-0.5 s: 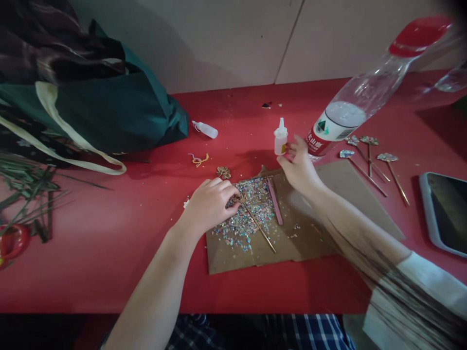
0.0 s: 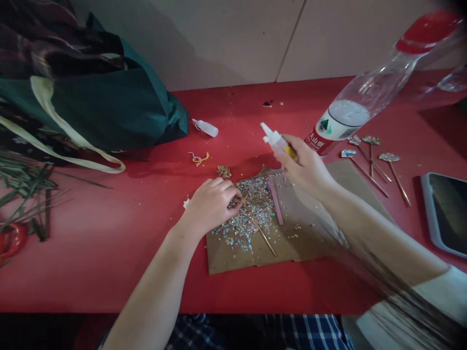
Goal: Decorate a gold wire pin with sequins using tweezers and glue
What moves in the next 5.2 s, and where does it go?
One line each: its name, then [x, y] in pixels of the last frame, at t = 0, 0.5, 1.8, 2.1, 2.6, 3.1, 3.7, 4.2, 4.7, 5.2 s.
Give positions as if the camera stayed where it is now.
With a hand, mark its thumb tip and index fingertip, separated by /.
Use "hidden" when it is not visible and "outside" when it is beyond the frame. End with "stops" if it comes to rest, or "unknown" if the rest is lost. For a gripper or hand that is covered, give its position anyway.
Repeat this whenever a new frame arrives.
white glue bottle with yellow label: [280, 145] [335, 166] [349, 156] [350, 155] [363, 155] [358, 170] [350, 173] [351, 170] [345, 178] [337, 179]
gold wire pin: [256, 224] [288, 231] [292, 231] [282, 233] [324, 235] [324, 230] [326, 222] [322, 228] stops
left hand: [241, 202]/[238, 198] [269, 202]/[269, 197] [280, 205]/[270, 212] [270, 202]/[265, 204] [303, 206]/[302, 206] [307, 213]/[310, 212] [310, 217]/[309, 201] [314, 222]/[306, 201] [313, 223]/[311, 207] [313, 225]/[311, 210]
right hand: [275, 154]/[276, 139] [325, 173]/[326, 162] [353, 153]/[344, 158] [355, 152]/[345, 157] [369, 149]/[355, 152] [342, 167]/[338, 169] [329, 171]/[333, 178] [331, 168]/[333, 172] [324, 179]/[330, 182] [317, 181]/[320, 183]

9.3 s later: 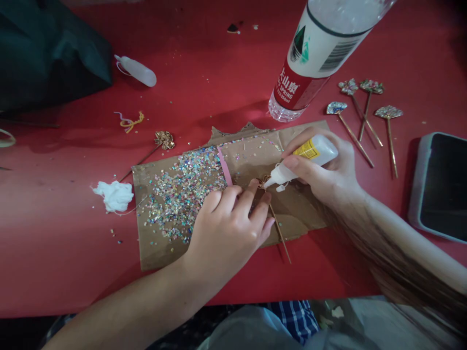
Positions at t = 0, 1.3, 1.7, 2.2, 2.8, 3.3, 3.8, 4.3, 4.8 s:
left hand: [269, 216]/[269, 194] [267, 217]/[269, 195] [268, 217]/[269, 195] [267, 217]/[270, 195] [267, 217]/[268, 194] [268, 218]/[269, 195] [267, 218]/[270, 194] [269, 225]/[271, 197] [269, 227]/[272, 197]

